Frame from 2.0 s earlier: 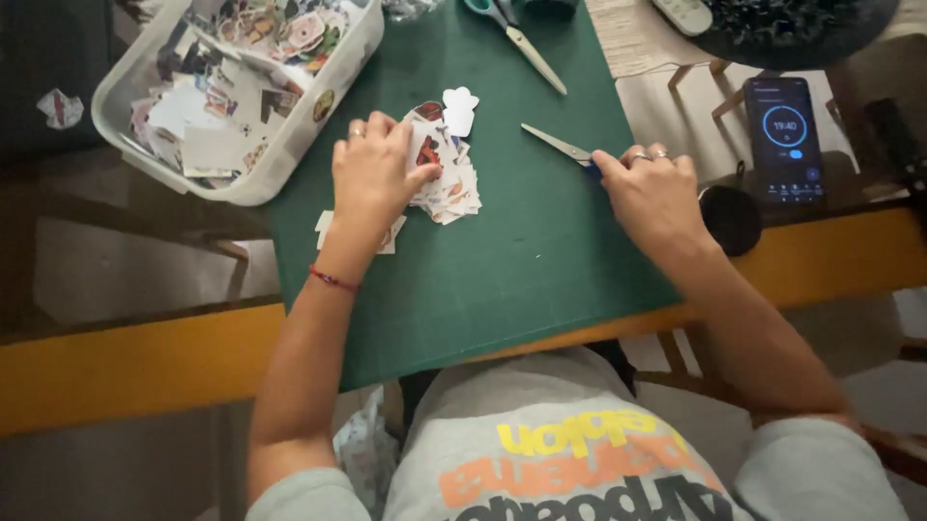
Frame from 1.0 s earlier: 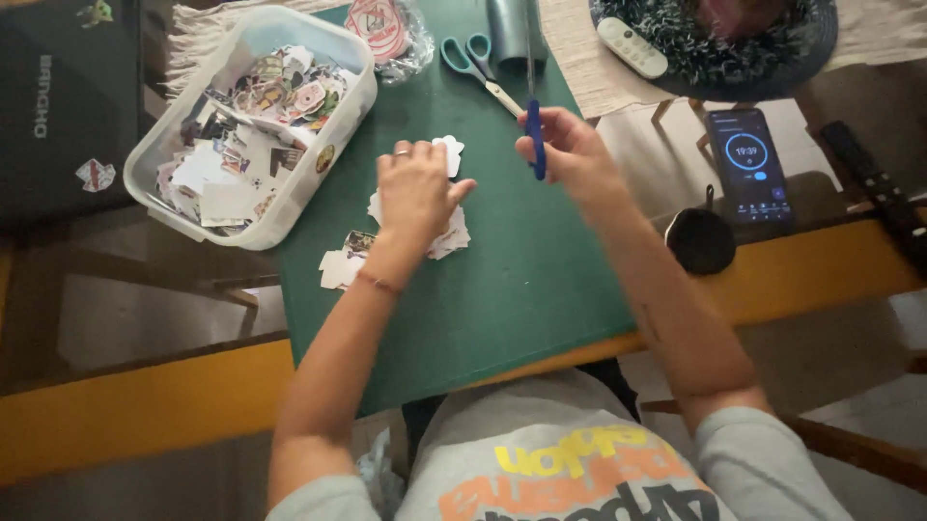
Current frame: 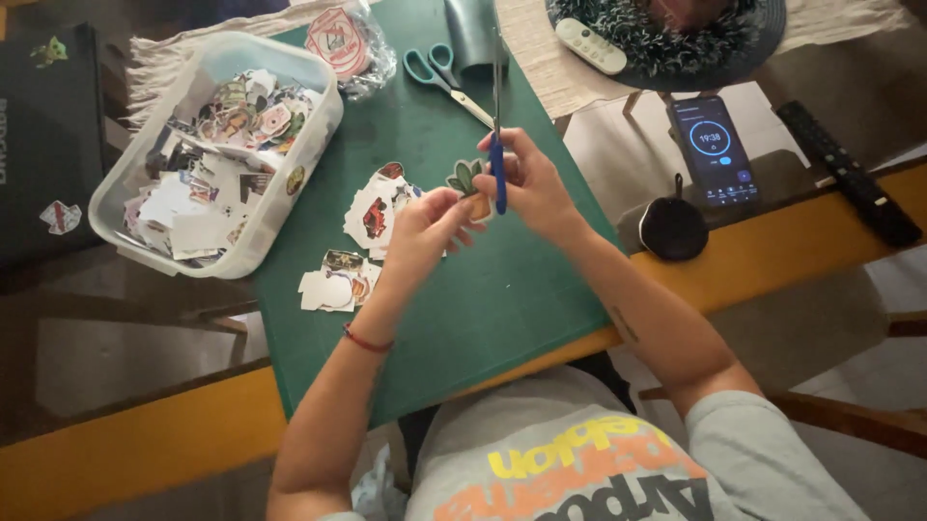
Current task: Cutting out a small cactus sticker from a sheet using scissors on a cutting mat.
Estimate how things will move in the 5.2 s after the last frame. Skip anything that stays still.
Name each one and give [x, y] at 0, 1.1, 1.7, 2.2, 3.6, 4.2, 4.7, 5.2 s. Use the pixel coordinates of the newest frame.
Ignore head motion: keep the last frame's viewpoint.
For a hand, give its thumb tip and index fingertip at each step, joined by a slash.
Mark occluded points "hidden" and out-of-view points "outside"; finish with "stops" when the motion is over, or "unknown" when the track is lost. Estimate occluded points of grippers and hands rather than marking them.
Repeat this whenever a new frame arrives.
blue-handled scissors: [497, 130] [446, 204] [443, 206] [441, 205] [444, 204] stops
potted cactus sticker: [469, 190] [396, 157] [397, 159] [397, 157] [404, 160] [411, 166] stops
left hand: [472, 205]/[473, 209] [415, 171]/[420, 196] [416, 169]/[428, 198] [413, 170]/[424, 199] [421, 178]/[427, 204] [428, 182]/[434, 208] stops
right hand: [470, 182]/[480, 143] [441, 248]/[443, 229] [430, 251]/[436, 243] [431, 250]/[437, 242] [434, 247]/[444, 245] stops

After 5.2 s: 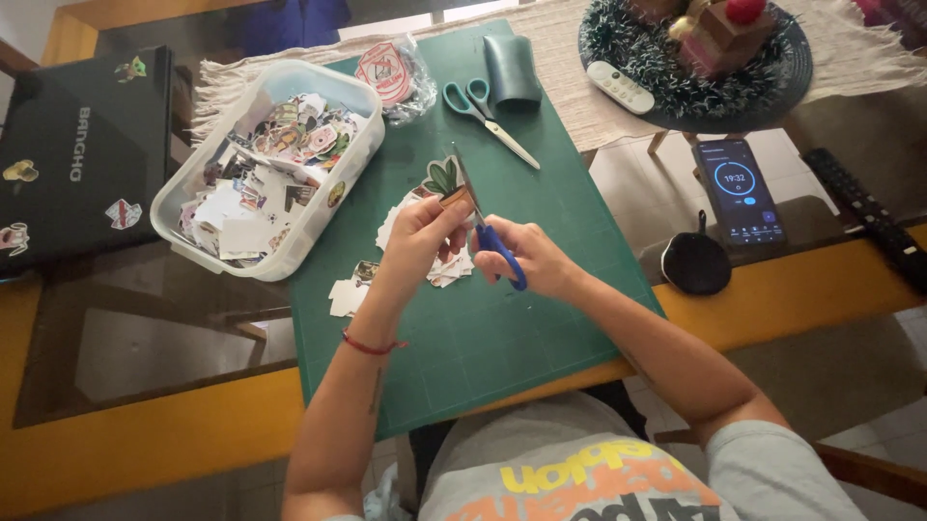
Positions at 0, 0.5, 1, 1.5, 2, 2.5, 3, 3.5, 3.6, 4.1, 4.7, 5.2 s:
left hand: [466, 203]/[466, 228] [462, 204]/[461, 223] [441, 185]/[452, 204] [455, 193]/[464, 211] [449, 195]/[453, 215] [449, 198]/[455, 217] [447, 194]/[455, 213] [447, 197]/[454, 214] [446, 197]/[453, 214] [444, 199]/[452, 217] [445, 198]/[453, 217] [455, 202]/[461, 221]

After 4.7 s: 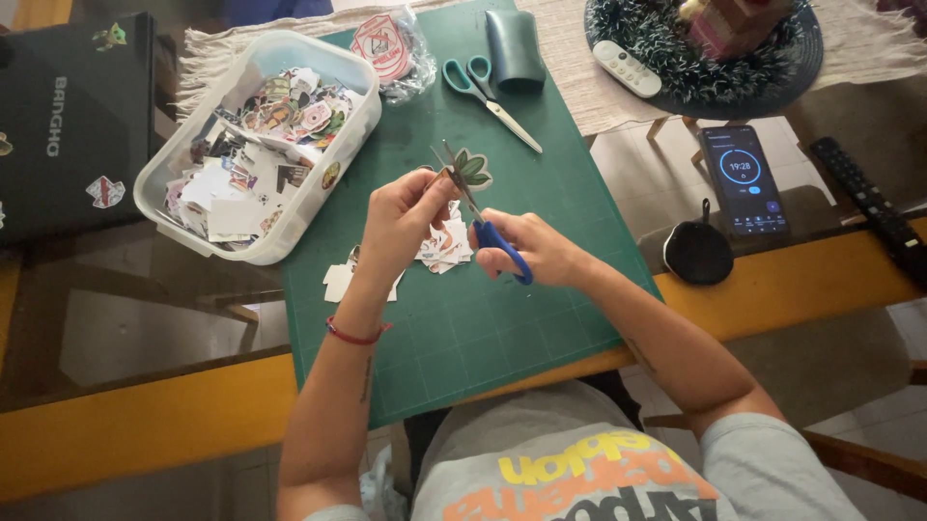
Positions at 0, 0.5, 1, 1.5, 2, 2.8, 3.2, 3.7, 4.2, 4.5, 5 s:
potted cactus sticker: [462, 177] [468, 178] [469, 190] [467, 197] [472, 191] [474, 187] [477, 188] [482, 189] [480, 187] stops
left hand: [446, 182]/[454, 202] [457, 187]/[463, 207] [477, 200]/[471, 227] [453, 185]/[453, 211] [457, 185]/[460, 215] [461, 187]/[463, 216] [465, 189]/[467, 218] [468, 190]/[472, 217] [465, 189]/[467, 220] stops
right hand: [467, 256]/[479, 256] [469, 258]/[479, 251] [483, 257]/[483, 256] [489, 264]/[476, 255] [485, 257]/[479, 256] [484, 254]/[480, 249] stops

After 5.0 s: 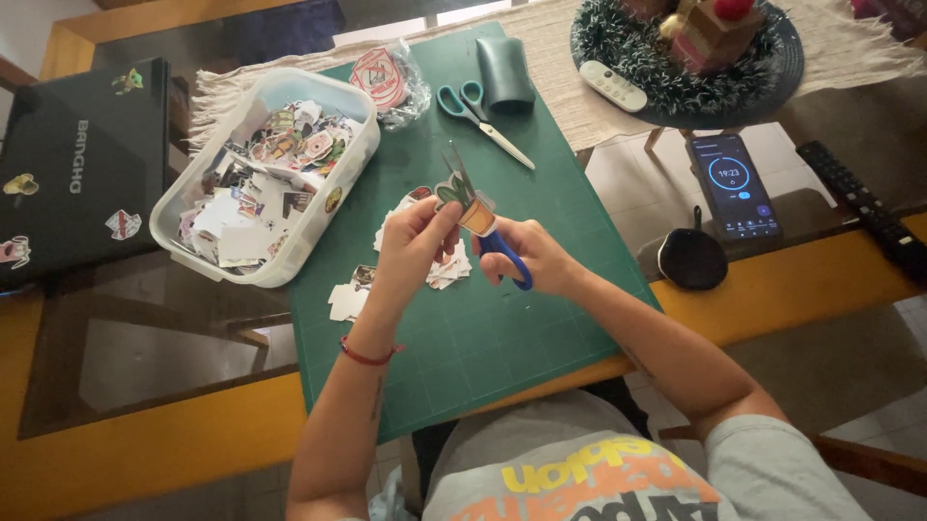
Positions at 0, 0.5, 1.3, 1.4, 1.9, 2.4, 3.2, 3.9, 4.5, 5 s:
blue-handled scissors: [481, 221] [479, 220] [484, 224] [483, 223] [479, 224] [483, 223] [486, 223] [486, 219] [507, 193] [519, 187]
potted cactus sticker: [468, 205] [460, 207] [464, 219] [462, 219] [457, 222] [462, 225] [473, 224] [481, 220] [471, 237] [479, 211]
thin white paper offcut: hidden hidden hidden hidden hidden hidden hidden hidden [488, 179] [496, 208]
left hand: [455, 205]/[459, 231] [447, 204]/[450, 227] [455, 208]/[456, 235] [455, 207]/[456, 234] [451, 210]/[451, 236] [458, 212]/[455, 241] [463, 214]/[461, 242] [469, 214]/[470, 240] [470, 236]/[477, 222] [484, 232]/[485, 232]
right hand: [474, 263]/[477, 262] [472, 262]/[481, 260] [468, 263]/[474, 261] [467, 264]/[475, 262] [469, 266]/[485, 268] [470, 264]/[479, 261] [472, 263]/[476, 259] [474, 259]/[476, 259] [488, 227]/[491, 226] [497, 218]/[506, 226]

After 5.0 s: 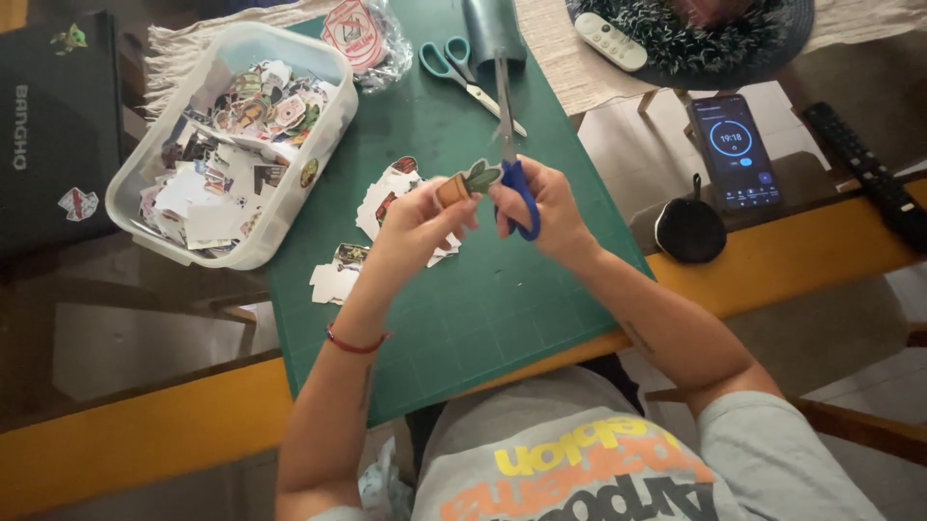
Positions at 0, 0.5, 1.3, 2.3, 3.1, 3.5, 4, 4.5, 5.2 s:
blue-handled scissors: [510, 156] [478, 179] [459, 213] [462, 213] [461, 213] [460, 213] [461, 211] [464, 206] [465, 203]
potted cactus sticker: [466, 184] [423, 166] stops
left hand: [473, 207]/[473, 206] [426, 175]/[431, 190] [424, 173]/[431, 189] [427, 174]/[431, 195] [428, 171]/[432, 192] [427, 171]/[433, 191] [426, 172]/[431, 194] [426, 171]/[434, 191] [426, 172]/[435, 188]
right hand: [487, 191]/[496, 200] [465, 217]/[464, 216] [448, 263]/[456, 240] [453, 266]/[458, 245] [453, 266]/[460, 244] [452, 267]/[460, 244] [454, 261]/[465, 243] [454, 255]/[462, 241] [452, 248]/[460, 242]

